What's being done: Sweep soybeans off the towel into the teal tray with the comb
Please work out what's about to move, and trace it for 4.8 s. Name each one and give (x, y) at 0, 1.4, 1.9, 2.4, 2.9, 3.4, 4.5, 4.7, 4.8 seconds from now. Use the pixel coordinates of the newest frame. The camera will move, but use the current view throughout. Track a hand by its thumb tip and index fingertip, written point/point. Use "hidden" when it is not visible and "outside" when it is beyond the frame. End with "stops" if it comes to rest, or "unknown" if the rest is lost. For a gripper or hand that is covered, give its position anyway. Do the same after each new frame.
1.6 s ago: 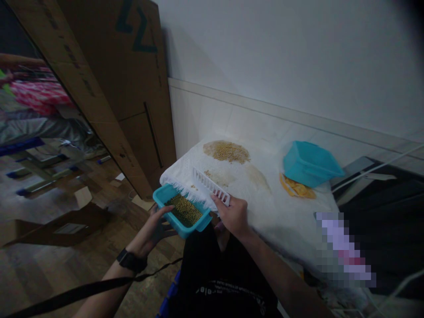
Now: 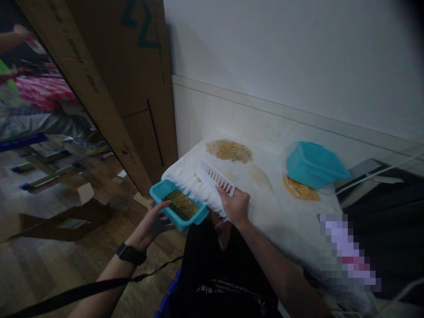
teal plastic tray: (180, 206) (178, 204) (180, 205) (195, 218) (197, 220) stops
white plastic comb: (215, 181) (208, 174) (204, 188) (254, 188) (252, 192) (251, 194) (238, 183) (234, 183) (233, 183)
left hand: (174, 201)/(166, 198) (172, 200)/(165, 197) (173, 201)/(166, 198) (186, 212)/(178, 207) (190, 214)/(181, 208) stops
right hand: (218, 186)/(217, 189) (212, 179)/(212, 182) (210, 193)/(208, 193) (258, 193)/(259, 195) (257, 198)/(258, 200) (255, 200)/(256, 203) (241, 188)/(240, 189) (238, 186)/(237, 189) (237, 188)/(237, 191)

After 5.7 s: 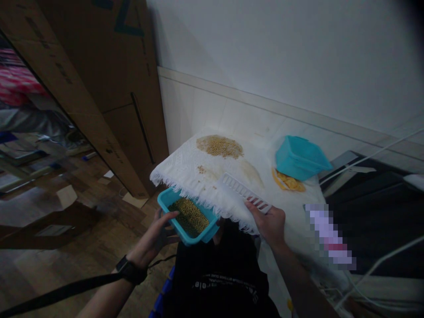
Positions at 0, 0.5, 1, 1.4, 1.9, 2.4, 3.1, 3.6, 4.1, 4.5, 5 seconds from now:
teal plastic tray: (189, 216) (189, 216) (188, 213) (185, 213) (185, 213) (185, 212) (177, 208) stops
white plastic comb: (243, 197) (235, 195) (212, 188) (221, 175) (219, 174) (216, 175) (212, 176) (212, 175) (206, 177) (210, 173) (212, 167)
left hand: (180, 211)/(174, 205) (181, 211)/(174, 204) (178, 209)/(173, 203) (177, 208)/(170, 203) (177, 208)/(170, 202) (176, 209)/(170, 203) (170, 204)/(164, 200) (168, 203)/(161, 198) stops
right hand: (246, 201)/(245, 203) (237, 201)/(235, 202) (214, 195)/(212, 198) (223, 181)/(222, 185) (220, 180)/(220, 185) (218, 181)/(218, 186) (214, 183)/(213, 188) (214, 181)/(214, 186) (209, 183)/(208, 186) (213, 180)/(212, 183) (214, 173)/(215, 178)

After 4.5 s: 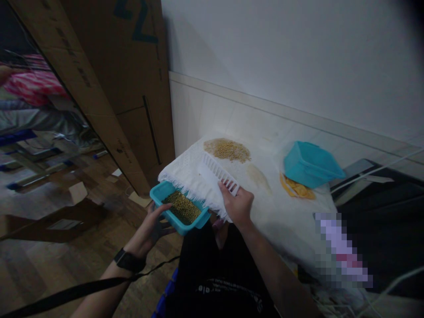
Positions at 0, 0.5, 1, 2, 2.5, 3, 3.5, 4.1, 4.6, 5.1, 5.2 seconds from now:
white plastic comb: (218, 176) (219, 170) (214, 173) (214, 172) (206, 176) (222, 168) (217, 167) (215, 167) (206, 170) (203, 172) (200, 174)
right hand: (220, 183)/(220, 187) (221, 176)/(222, 181) (217, 179)/(217, 183) (217, 179)/(217, 183) (210, 180)/(208, 183) (223, 174)/(223, 179) (219, 173)/(219, 179) (216, 174)/(217, 179) (209, 176)/(209, 179) (206, 177)/(205, 179) (205, 178)/(203, 179)

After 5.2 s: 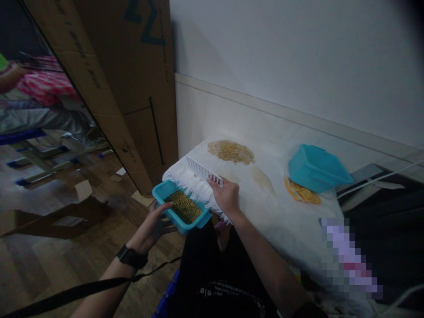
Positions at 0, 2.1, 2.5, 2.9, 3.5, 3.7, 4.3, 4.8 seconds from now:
white plastic comb: (204, 175) (255, 178) (270, 179) (255, 184) (268, 178) (281, 168) (276, 170) (271, 167)
right hand: (209, 179)/(207, 180) (256, 180)/(256, 182) (271, 180)/(272, 183) (260, 189)/(260, 187) (274, 182)/(277, 180) (285, 171)/(286, 172) (279, 170)/(285, 174) (273, 167)/(280, 168)

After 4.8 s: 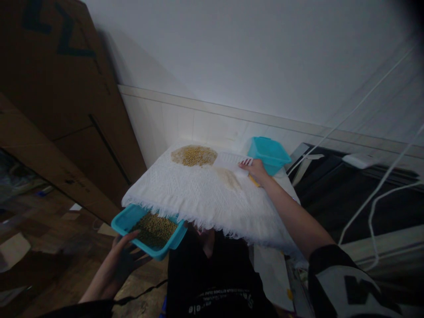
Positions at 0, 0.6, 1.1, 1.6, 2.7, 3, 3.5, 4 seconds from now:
white plastic comb: (233, 164) (229, 162) (224, 162) (222, 164) (211, 164) (216, 167) (201, 178) (217, 179)
right hand: (234, 164)/(241, 163) (230, 162)/(235, 162) (226, 163)/(231, 161) (228, 164)/(231, 163) (216, 165)/(218, 162) (221, 167)/(222, 164) (205, 180)/(206, 181) (220, 182)/(221, 184)

